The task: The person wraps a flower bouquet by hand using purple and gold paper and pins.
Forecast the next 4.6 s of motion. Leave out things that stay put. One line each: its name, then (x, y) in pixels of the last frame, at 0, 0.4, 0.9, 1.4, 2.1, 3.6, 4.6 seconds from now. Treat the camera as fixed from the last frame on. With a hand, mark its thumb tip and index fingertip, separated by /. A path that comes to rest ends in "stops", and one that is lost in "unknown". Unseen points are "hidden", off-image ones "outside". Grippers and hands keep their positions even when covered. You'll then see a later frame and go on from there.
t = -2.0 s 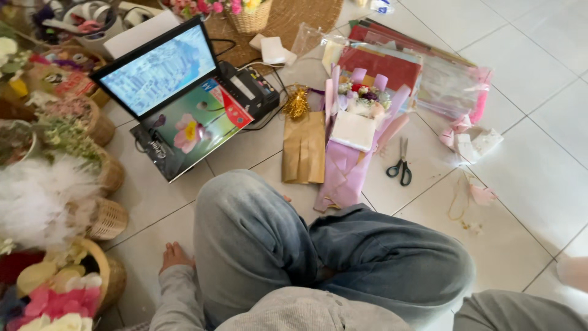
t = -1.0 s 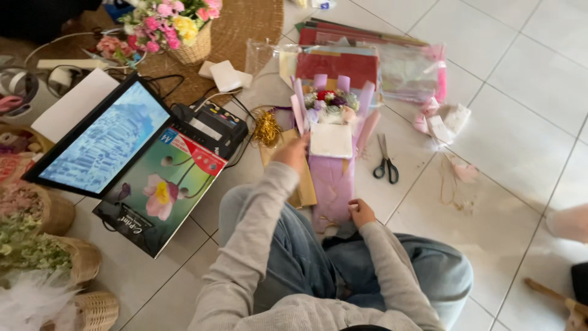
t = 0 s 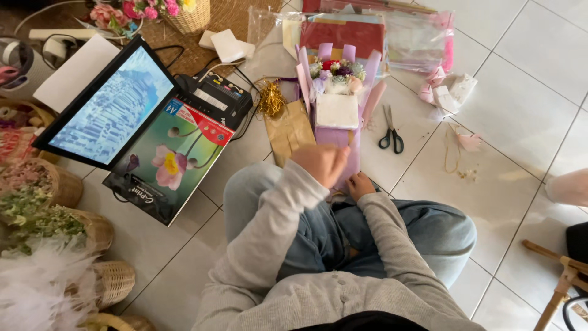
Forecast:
left hand: (348, 158)/(330, 172) (358, 210)/(362, 196) (318, 97)/(326, 95) (331, 115)/(324, 110) (333, 125)/(320, 114) (326, 127)/(311, 121) (317, 127)/(301, 125)
right hand: (345, 182)/(349, 183) (340, 195)/(341, 185) (335, 182)/(340, 168) (342, 174)/(343, 166) (374, 151)/(383, 141) (390, 136)/(408, 134) (398, 134)/(401, 125)

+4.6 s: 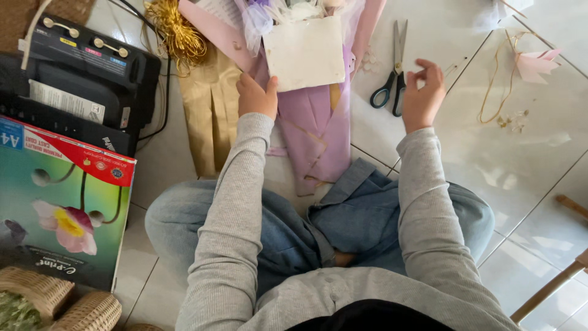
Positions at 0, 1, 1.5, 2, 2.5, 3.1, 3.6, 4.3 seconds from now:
flower bouquet with white foam base and purple wrapping: (304, 53) (319, 45) (328, 61) (322, 65) (319, 67) (321, 59) (296, 57) (291, 50)
left hand: (277, 83)/(251, 81) (302, 76)/(270, 61) (312, 96)/(282, 73) (251, 61)/(278, 62) (247, 59)/(282, 74) (311, 82)/(263, 56) (247, 75)/(254, 59) (245, 75)/(241, 58)
right hand: (412, 80)/(418, 66) (364, 87)/(360, 72) (364, 87)/(365, 89) (355, 96)/(352, 76) (353, 99)/(351, 77) (354, 99)/(355, 71) (407, 93)/(383, 60) (350, 114)/(359, 85)

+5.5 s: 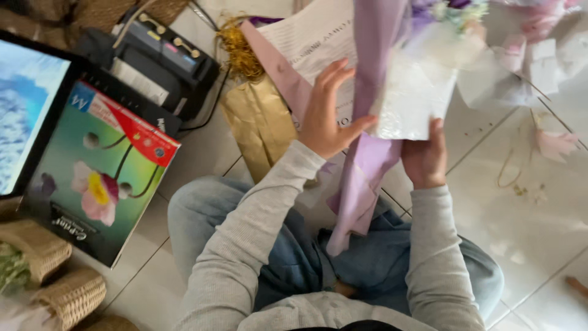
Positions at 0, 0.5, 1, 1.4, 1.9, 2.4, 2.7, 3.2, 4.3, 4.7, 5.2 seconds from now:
flower bouquet with white foam base and purple wrapping: (412, 92) (401, 97) (395, 100) (388, 102) (384, 105) (384, 105) (387, 103) (388, 99) (403, 96) (402, 98) (397, 103)
left hand: (377, 123)/(355, 77) (358, 121)/(374, 87) (350, 125)/(353, 94) (345, 131)/(342, 105) (346, 128)/(338, 116) (348, 128)/(338, 122) (355, 121)/(344, 122) (352, 116)/(344, 117) (355, 115)/(356, 76) (350, 124)/(367, 95) (344, 134)/(361, 96)
right hand: (440, 125)/(418, 102) (431, 124)/(414, 105) (425, 126)/(416, 110) (420, 126)/(412, 111) (418, 128)/(413, 114) (417, 127)/(410, 118) (419, 126)/(413, 115) (420, 122)/(418, 115) (438, 124)/(422, 108) (430, 125)/(418, 111) (425, 125)/(421, 111)

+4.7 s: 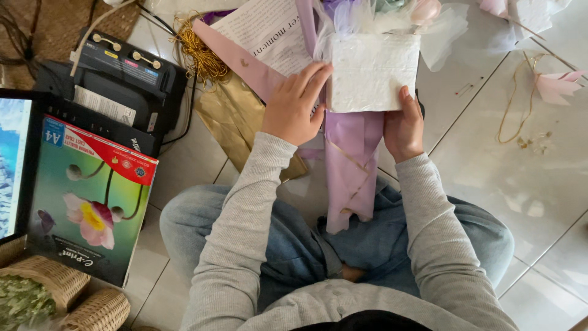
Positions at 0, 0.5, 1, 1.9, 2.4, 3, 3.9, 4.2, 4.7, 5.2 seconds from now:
flower bouquet with white foam base and purple wrapping: (371, 70) (367, 75) (350, 82) (362, 77) (360, 83) (366, 77) (363, 79) (371, 75) (362, 69) (357, 79)
left hand: (322, 107)/(331, 74) (319, 118)/(325, 77) (289, 72)/(291, 75) (318, 112)/(319, 91) (332, 126)/(319, 115) (332, 130)/(326, 87) (334, 132)/(318, 115) (343, 122)/(317, 116) (305, 98)/(282, 82) (324, 102)/(319, 93)
right hand: (406, 93)/(394, 79) (402, 94)/(397, 79) (389, 101)/(381, 85) (400, 95)/(393, 82) (401, 95)/(387, 84) (406, 91)/(394, 79) (402, 92)/(391, 81) (411, 91)/(393, 80) (405, 92)/(386, 81) (363, 108)/(378, 98)

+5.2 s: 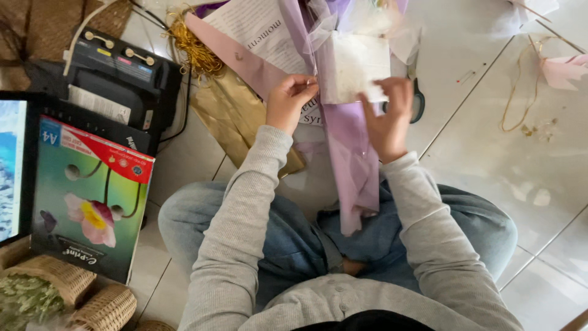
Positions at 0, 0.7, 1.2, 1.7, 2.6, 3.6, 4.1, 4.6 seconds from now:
left hand: (320, 92)/(315, 82) (339, 100)/(337, 92) (333, 100)/(337, 94) (335, 100)/(336, 95) (333, 102)/(333, 99) (323, 107)/(321, 104) (330, 108)/(330, 107) (323, 107)/(320, 106)
right hand: (361, 96)/(375, 85) (342, 106)/(346, 106) (342, 107)/(345, 110) (335, 110)/(343, 107) (339, 93)/(338, 92) (332, 97)/(333, 97) (339, 89)/(350, 105) (338, 90)/(348, 105)

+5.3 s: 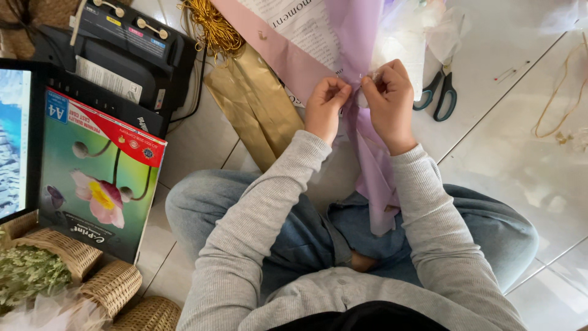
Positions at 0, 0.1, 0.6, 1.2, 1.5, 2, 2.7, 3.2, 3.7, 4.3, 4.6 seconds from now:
flower bouquet with white foam base and purple wrapping: (388, 55) (387, 58) (387, 58) (386, 60) (388, 60) (378, 63) stops
left hand: (350, 94)/(347, 95) (346, 95)/(342, 96) (332, 104)/(326, 101) (328, 89)/(338, 87) (337, 96)/(344, 89) (355, 86)/(347, 80) (323, 79)/(335, 71) (353, 91)/(354, 94) (370, 117)/(379, 103) (427, 146)/(431, 106) (341, 74)/(340, 56)
right hand: (367, 82)/(377, 100) (367, 82)/(379, 101) (371, 81)/(377, 99) (368, 76)/(354, 86) (367, 76)/(358, 89) (359, 96)/(342, 78) (352, 90)/(351, 94) (363, 94)/(365, 90) (406, 151)/(412, 150) (437, 163)/(442, 161) outside

